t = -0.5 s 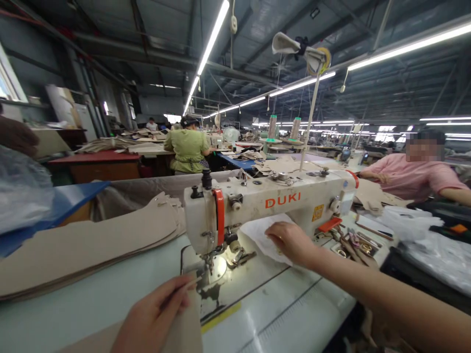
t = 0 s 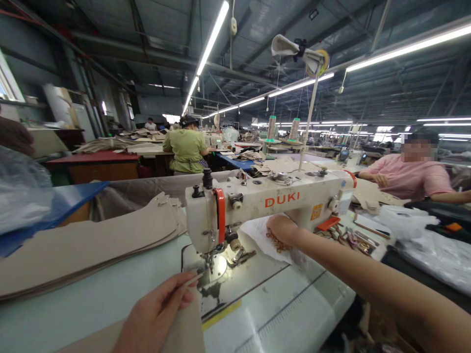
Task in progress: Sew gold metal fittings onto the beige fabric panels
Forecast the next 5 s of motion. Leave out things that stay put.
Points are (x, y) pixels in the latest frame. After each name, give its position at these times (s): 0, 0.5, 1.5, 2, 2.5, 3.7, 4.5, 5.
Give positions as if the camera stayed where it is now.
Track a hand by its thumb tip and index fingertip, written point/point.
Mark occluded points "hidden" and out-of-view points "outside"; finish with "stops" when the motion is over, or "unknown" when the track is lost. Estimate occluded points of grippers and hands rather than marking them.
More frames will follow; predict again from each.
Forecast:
small beige fabric tab: (194, 280) (192, 284) (198, 290) (201, 296) (202, 291) (198, 311) (202, 296) (201, 301)
gold metal ring fitting: hidden hidden (206, 287) (209, 293) (200, 293) (199, 311) (203, 297) (200, 302)
left hand: (186, 288)/(195, 277) (190, 285)/(195, 279) (194, 294)/(195, 291) (200, 299)/(197, 297) (200, 294)/(191, 291) (195, 318)/(194, 319) (203, 302)/(198, 300) (199, 305)/(197, 305)
right hand: (264, 230)/(265, 224) (265, 225)/(266, 220) (205, 292)/(206, 290) (210, 294)/(207, 290) (206, 287)/(203, 288) (202, 314)/(206, 313) (202, 297)/(211, 300) (208, 301)/(206, 306)

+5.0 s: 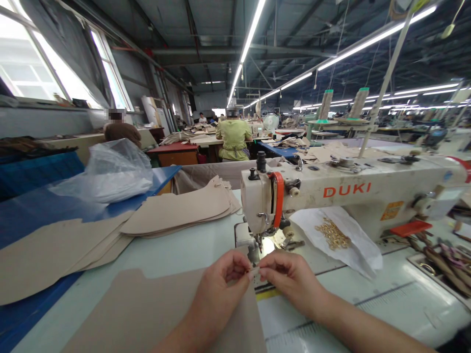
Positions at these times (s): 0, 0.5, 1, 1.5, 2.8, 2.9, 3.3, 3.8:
beige fabric panel: (166, 312) (166, 312) (166, 318) (173, 325) (178, 324) (178, 325) (181, 322) (185, 315)
left hand: (253, 274)/(251, 273) (249, 276)/(252, 271) (236, 289)/(242, 266) (247, 274)/(253, 272) (254, 266)/(257, 277) stops
right hand: (260, 273)/(258, 276) (265, 275)/(264, 283) (264, 272)/(261, 275) (259, 269)/(260, 273) (267, 273)/(263, 276) (270, 276)/(265, 276) (271, 300)/(271, 299) (280, 310)/(278, 311)

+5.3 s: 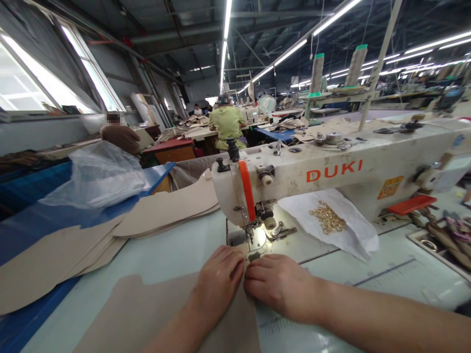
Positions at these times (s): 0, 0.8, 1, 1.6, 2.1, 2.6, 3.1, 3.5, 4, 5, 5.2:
beige fabric panel: (168, 312) (162, 317) (159, 319) (184, 280) (186, 277) (179, 292) (181, 287) (182, 283) (183, 275) (160, 306) (148, 336)
left hand: (243, 260)/(247, 268) (241, 262)/(249, 267) (240, 264)/(248, 265) (247, 241)/(254, 242) (246, 240)/(253, 240) (245, 246)/(253, 241) (245, 257)/(252, 245) (243, 256)/(252, 246) (243, 254)/(252, 243) (237, 269)/(246, 254) (227, 291)/(239, 266)
right hand: (249, 297)/(254, 295) (249, 286)/(251, 282) (248, 285)/(250, 282) (255, 261)/(255, 258) (256, 257)/(254, 255) (256, 262)/(252, 257) (254, 270)/(257, 268) (254, 269)/(257, 268) (253, 263)/(255, 262) (247, 286)/(248, 284) (243, 302)/(242, 301)

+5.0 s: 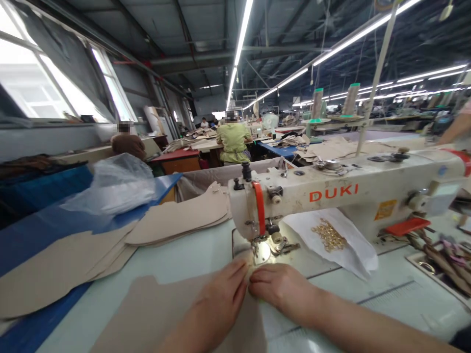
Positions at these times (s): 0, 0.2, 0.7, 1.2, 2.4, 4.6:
beige fabric panel: (173, 312) (159, 343) outside (167, 207) (171, 219) (171, 219)
beige fabric panel: (55, 267) (55, 267) (55, 267) (55, 267) hidden (162, 305)
left hand: (244, 280)/(252, 266) (235, 301)/(247, 277) outside/(120, 336) (199, 211)/(198, 199) unknown
right hand: (253, 297)/(254, 295) (250, 313)/(249, 312) (257, 311)/(242, 305) (257, 293)/(244, 294) (259, 295)/(248, 299) (259, 323)/(245, 309)

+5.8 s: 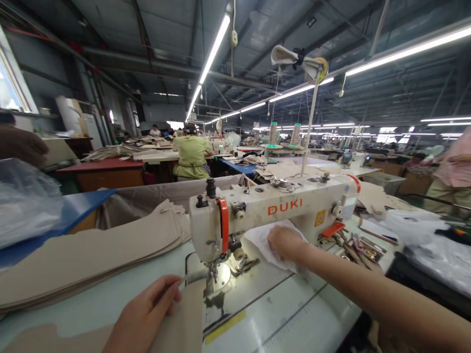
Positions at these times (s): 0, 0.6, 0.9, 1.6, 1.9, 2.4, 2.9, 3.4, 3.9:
small beige fabric tab: (180, 280) (195, 297) (204, 307) (210, 310) (211, 307) (211, 306) (208, 307) (196, 308) (196, 318)
gold metal ring fitting: hidden (262, 270) (227, 310) (214, 306) (215, 303) (214, 304) (212, 307) (203, 305) (199, 318)
left hand: (179, 286)/(182, 288) (187, 305)/(197, 300) (197, 314)/(205, 323) (203, 316)/(210, 321) (203, 318)/(211, 323) (202, 318)/(208, 325) (206, 310)/(207, 318) (198, 300)/(202, 302) (197, 327)/(194, 325)
right hand: (261, 238)/(263, 235) (259, 266)/(262, 267) (227, 302)/(231, 301) (214, 311)/(215, 302) (217, 307)/(212, 309) (221, 308)/(212, 309) (213, 309)/(206, 309) (204, 306)/(208, 305) (199, 324)/(203, 316)

